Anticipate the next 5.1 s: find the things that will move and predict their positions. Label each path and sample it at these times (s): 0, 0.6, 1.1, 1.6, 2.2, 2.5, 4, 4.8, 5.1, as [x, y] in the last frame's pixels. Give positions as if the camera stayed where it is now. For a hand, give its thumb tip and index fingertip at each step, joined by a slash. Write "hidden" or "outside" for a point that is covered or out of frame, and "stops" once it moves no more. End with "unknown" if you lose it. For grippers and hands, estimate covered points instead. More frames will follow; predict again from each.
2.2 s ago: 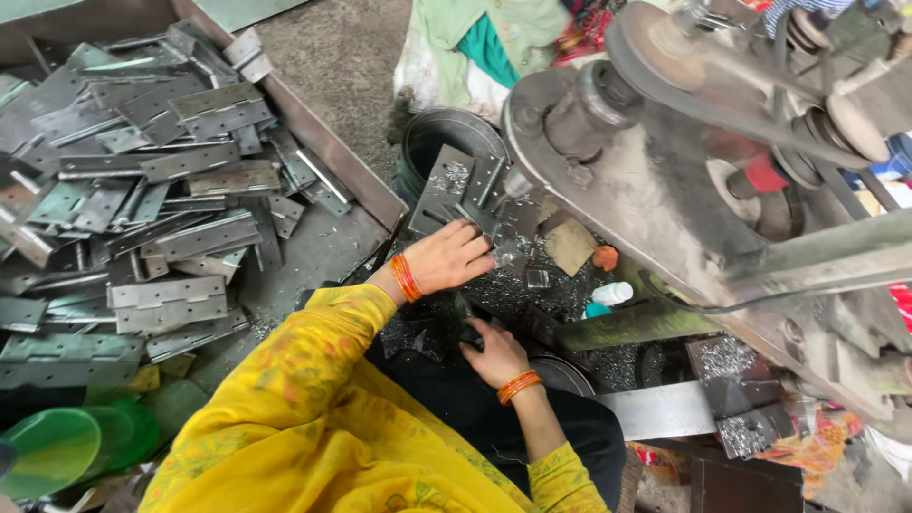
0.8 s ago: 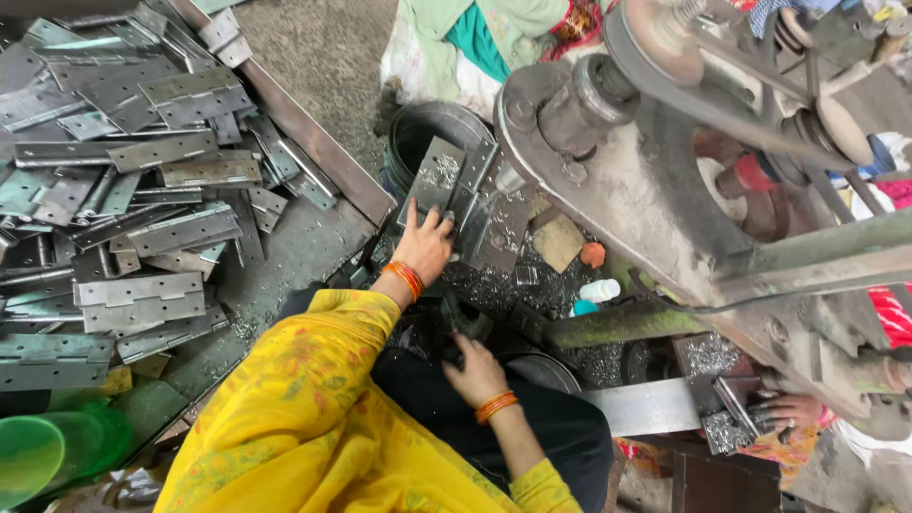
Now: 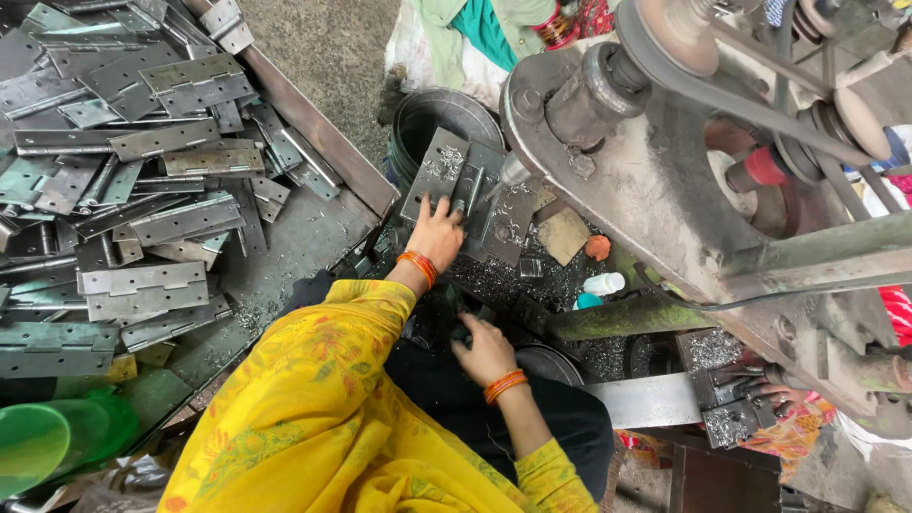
steel hinge: [477, 192] [479, 188] [482, 182] [485, 174] [461, 231] [456, 238] [469, 212] [475, 182] [480, 177]
black drill press lever: [462, 331] [463, 334] [464, 338] [446, 360] [460, 329] [461, 343] [441, 361] [459, 331] [441, 361]
left hand: [456, 237]/[451, 230] [461, 226]/[462, 221] [468, 230]/[463, 216] [471, 219]/[466, 207] [437, 272]/[434, 260] [447, 266]/[449, 252] [446, 257]/[445, 236] [464, 223]/[458, 216] [470, 228]/[462, 216]
right hand: [451, 347]/[459, 317] [457, 350]/[463, 322] [455, 345]/[462, 317] [439, 374]/[447, 346] [449, 340]/[456, 311] [448, 341]/[460, 310] [431, 373]/[440, 340] [454, 346]/[459, 318] [434, 376]/[442, 348]

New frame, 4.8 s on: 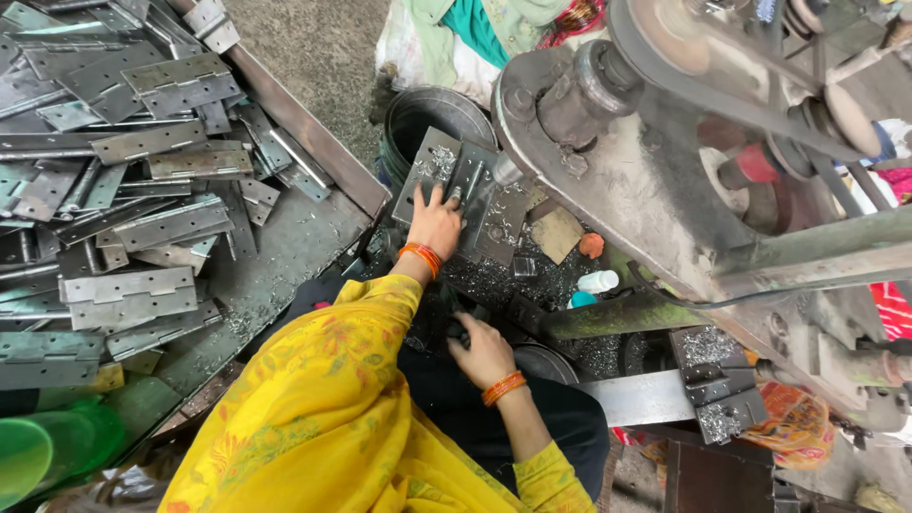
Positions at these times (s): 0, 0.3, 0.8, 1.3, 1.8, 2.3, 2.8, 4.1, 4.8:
steel hinge: [172, 225] [172, 225] [172, 225] [172, 225] [210, 228] [388, 207] [468, 233] [472, 198] [479, 181]
black drill press lever: [459, 332] [441, 362] [442, 368] [466, 334] [462, 335] [459, 335] [456, 334] [442, 365] [449, 356]
left hand: [461, 223]/[455, 216] [468, 228]/[459, 216] [468, 221]/[461, 208] [411, 221]/[401, 210] [268, 235]/[265, 231] [396, 222]/[378, 179] [424, 266]/[445, 255] [446, 237]/[446, 228] [462, 228]/[462, 216]
right hand: [453, 347]/[459, 319] [434, 377]/[442, 348] [438, 375]/[447, 344] [462, 343]/[465, 318] [456, 344]/[459, 321] [448, 347]/[454, 321] [444, 347]/[452, 319] [432, 373]/[440, 345] [439, 363]/[446, 339]

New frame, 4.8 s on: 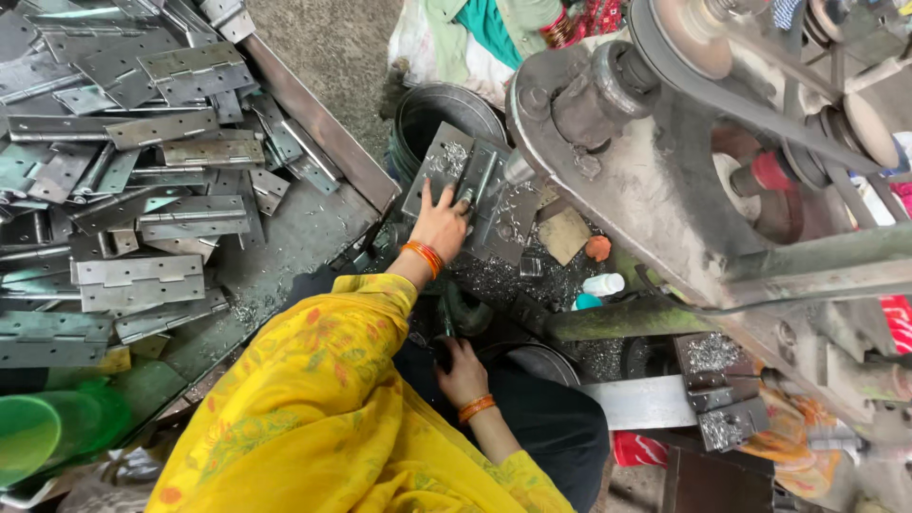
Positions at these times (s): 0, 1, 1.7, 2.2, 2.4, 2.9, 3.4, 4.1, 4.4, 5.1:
steel hinge: [480, 178] [463, 188] [453, 249] [474, 230] [472, 215] [468, 208] [469, 189] [472, 174] [478, 168] [473, 174]
black drill press lever: [443, 353] [451, 327] [470, 352] [470, 352] [470, 352] [438, 354] [453, 338] [432, 362] [454, 336] [448, 350]
left hand: [461, 225]/[462, 213] [447, 237]/[440, 227] [436, 255]/[434, 243] [433, 207]/[433, 182] [446, 234]/[444, 215] [446, 252]/[448, 228] [452, 227]/[450, 212] [461, 222]/[459, 209] [458, 224]/[458, 205] [440, 215]/[431, 201]
right hand: [433, 361]/[440, 336] [444, 339]/[451, 310] [466, 316]/[477, 288] [485, 266]/[492, 249] [454, 268]/[456, 240] [428, 367]/[440, 332] [444, 350]/[454, 318] [426, 370]/[435, 339] [447, 343]/[455, 316] [446, 356]/[453, 325]

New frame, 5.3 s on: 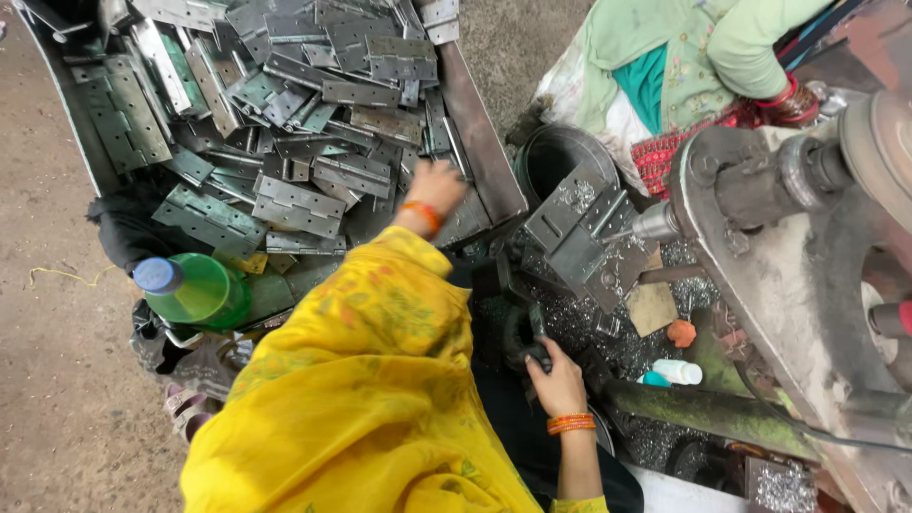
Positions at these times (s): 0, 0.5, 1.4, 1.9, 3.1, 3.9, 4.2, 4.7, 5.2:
steel hinge: [352, 175] [385, 163] [601, 239] [604, 236] [611, 214] [617, 217] [619, 217] [624, 215] [604, 241]
black drill press lever: [540, 355] [537, 354] [533, 352] [535, 355] [539, 348] [507, 372] [530, 359] [498, 377] [534, 346]
left hand: [453, 193]/[454, 193] [396, 193]/[403, 185] [556, 289]/[566, 260] [564, 278]/[584, 247] [573, 252]/[572, 243] [570, 256]/[574, 242] [574, 255]/[576, 240] [579, 241]/[581, 228] [555, 284]/[551, 260]
right hand: [530, 361]/[541, 340] [525, 359]/[534, 339] [517, 359]/[534, 336] [522, 363]/[537, 339] [523, 358]/[539, 334] [496, 375]/[513, 353] [520, 360]/[534, 337] [483, 377]/[503, 354] [526, 353]/[538, 331]

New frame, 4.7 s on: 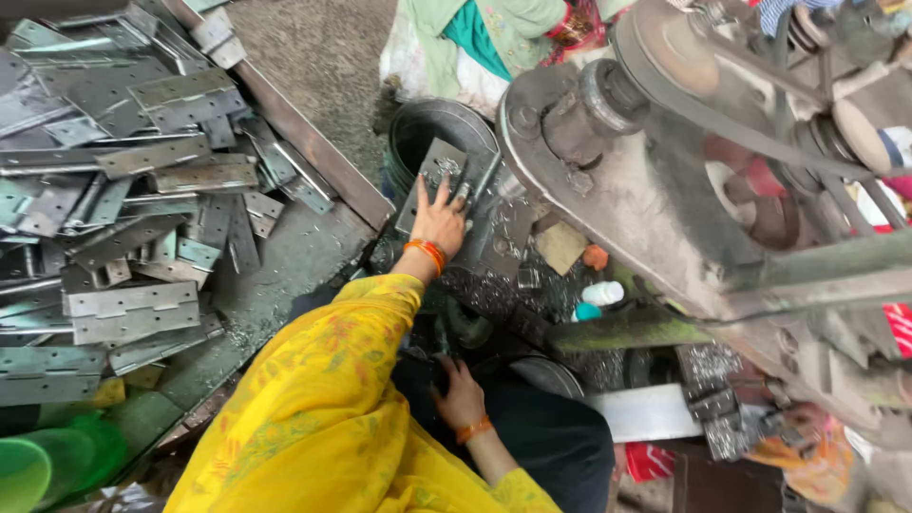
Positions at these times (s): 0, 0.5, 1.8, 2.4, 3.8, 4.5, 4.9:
steel hinge: [483, 180] [466, 212] [462, 236] [464, 216] [469, 182] stops
dark steel hinge: [127, 241] [127, 241] [127, 241] [127, 241] [127, 241] [127, 241] [103, 235]
black drill press lever: [440, 376] [453, 337] [475, 362] [441, 370] [457, 343] [457, 349] [462, 354]
left hand: [459, 217]/[458, 203] [452, 268]/[439, 247] [446, 241]/[439, 222] [440, 259]/[445, 233] [458, 230]/[451, 212] [395, 224]/[378, 216] [125, 216]/[122, 215]
right hand: [426, 382]/[436, 352] [448, 348]/[454, 320] [459, 284]/[460, 247] [432, 378]/[443, 342] [449, 356]/[455, 325] stops

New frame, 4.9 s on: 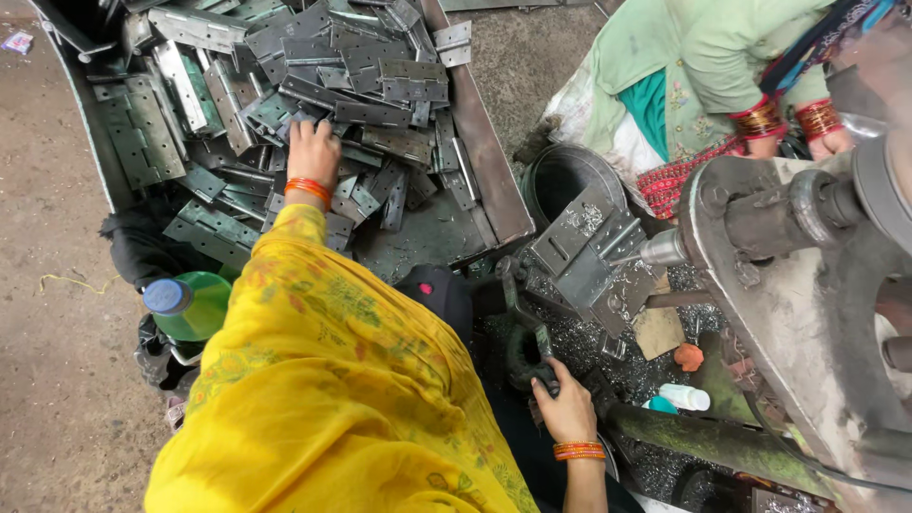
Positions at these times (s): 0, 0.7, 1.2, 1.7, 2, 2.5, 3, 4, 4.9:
dark steel hinge: [316, 154] [458, 205] [503, 202] [584, 261] [583, 248] [605, 239] [609, 233] [627, 230] [585, 259]
steel hinge: [373, 113] [462, 236] [411, 226] stops
black drill press lever: [546, 379] [544, 370] [541, 367] [539, 367] [503, 382] [524, 382] [537, 370] [515, 390] [536, 369]
left hand: [332, 146]/[329, 145] [458, 191]/[454, 180] [498, 212]/[514, 202] [548, 286]/[555, 281] [559, 294]/[569, 278] [574, 270]/[570, 263] [573, 267]/[572, 262] [597, 263]/[597, 243] [551, 295]/[555, 280]
right hand: [534, 381]/[549, 357] [534, 375]/[546, 353] [530, 374]/[544, 350] [525, 371]/[545, 349] [492, 387]/[513, 362] [513, 385]/[530, 360] [524, 371]/[543, 346] [504, 392]/[520, 368] [526, 374]/[540, 351]

